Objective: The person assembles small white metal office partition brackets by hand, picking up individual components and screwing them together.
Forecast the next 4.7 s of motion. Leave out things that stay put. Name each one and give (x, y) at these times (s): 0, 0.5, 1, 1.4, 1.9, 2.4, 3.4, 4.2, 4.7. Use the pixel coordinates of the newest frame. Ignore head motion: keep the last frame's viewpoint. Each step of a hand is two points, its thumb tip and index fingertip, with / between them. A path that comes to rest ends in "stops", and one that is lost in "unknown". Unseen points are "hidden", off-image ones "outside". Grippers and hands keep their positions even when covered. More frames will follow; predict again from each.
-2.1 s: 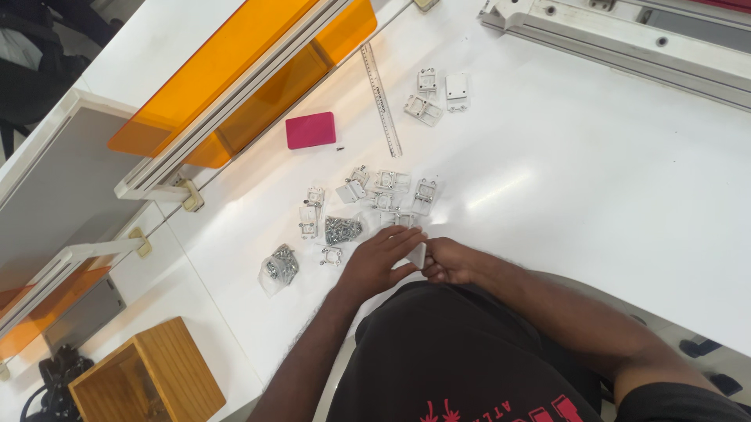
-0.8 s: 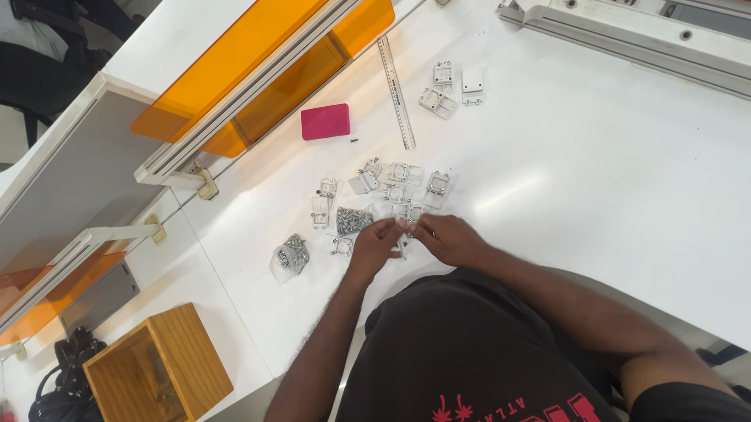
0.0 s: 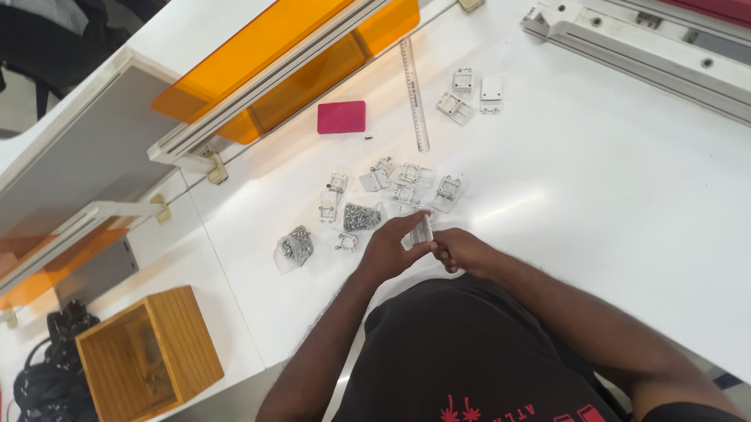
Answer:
white metal bracket: (421, 232) (416, 252) (403, 254) (397, 259) (395, 247) (396, 257) (398, 241) stops
white metal bracket: (455, 109) (455, 109) (455, 109) (455, 109) (455, 109) (455, 109) (455, 109) (452, 115) (272, 284)
left hand: (431, 244)/(418, 212) (412, 231)/(422, 239) (403, 240)/(407, 239) (391, 236)/(407, 248) (397, 240)/(395, 227) (393, 236)/(404, 239) (377, 280)/(369, 265) (363, 280)/(357, 272) (308, 275)/(321, 265)
right hand: (430, 236)/(435, 252) (424, 241)/(427, 248) (412, 247)/(422, 255) (399, 247)/(409, 253) (404, 242)/(417, 252) (400, 247)/(408, 252) (395, 209)/(396, 222) (464, 135)/(475, 107) (333, 285)/(328, 258)

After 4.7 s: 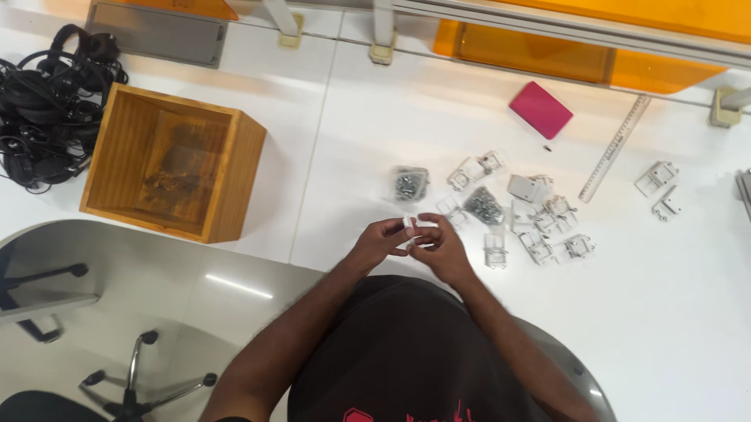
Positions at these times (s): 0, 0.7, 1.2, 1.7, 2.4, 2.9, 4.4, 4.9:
white metal bracket: (410, 232) (290, 216) (287, 218) (287, 219) (289, 214) (279, 212) (285, 218) (292, 219)
small silver screw: hidden hidden hidden (411, 191) (379, 191) (325, 207) (326, 219) (331, 220)
left hand: (408, 228)/(412, 221) (320, 209)/(332, 206) (320, 205)/(335, 206) (319, 203)/(337, 208) (312, 190)/(345, 202) (304, 186)/(337, 196) (317, 191)/(349, 207) (326, 194)/(353, 211)
right hand: (413, 247)/(421, 217) (404, 195)/(411, 183) (405, 191)/(410, 187) (412, 193)/(413, 189) (386, 194)/(378, 182) (323, 214)/(328, 203) (325, 222)/(334, 220) (329, 222)/(339, 224)

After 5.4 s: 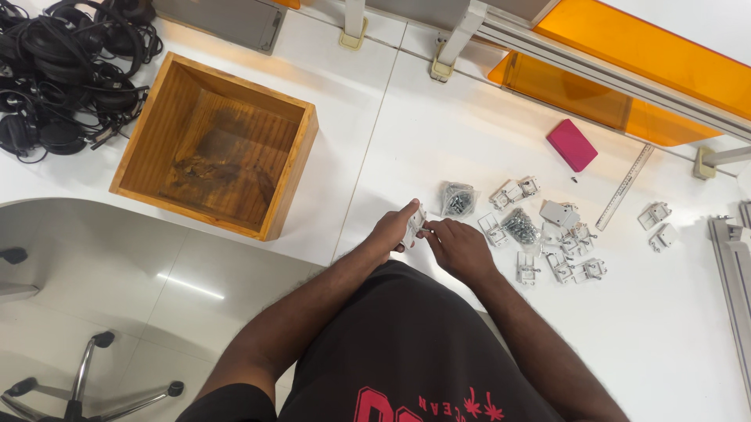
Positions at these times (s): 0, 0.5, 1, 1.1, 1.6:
white metal bracket: (413, 226) (428, 218) (399, 224) (395, 224) (382, 207)
small silver screw: (425, 231) (417, 229) (409, 226) (406, 226) (391, 215)
left hand: (416, 201)/(425, 227) (435, 220)/(430, 211) (401, 203)/(411, 218) (397, 205)/(406, 219) (386, 182)/(393, 196)
right hand: (424, 235)/(428, 229) (439, 224)/(429, 235) (459, 212)/(457, 212) (464, 210)/(460, 205) (452, 203)/(454, 196)

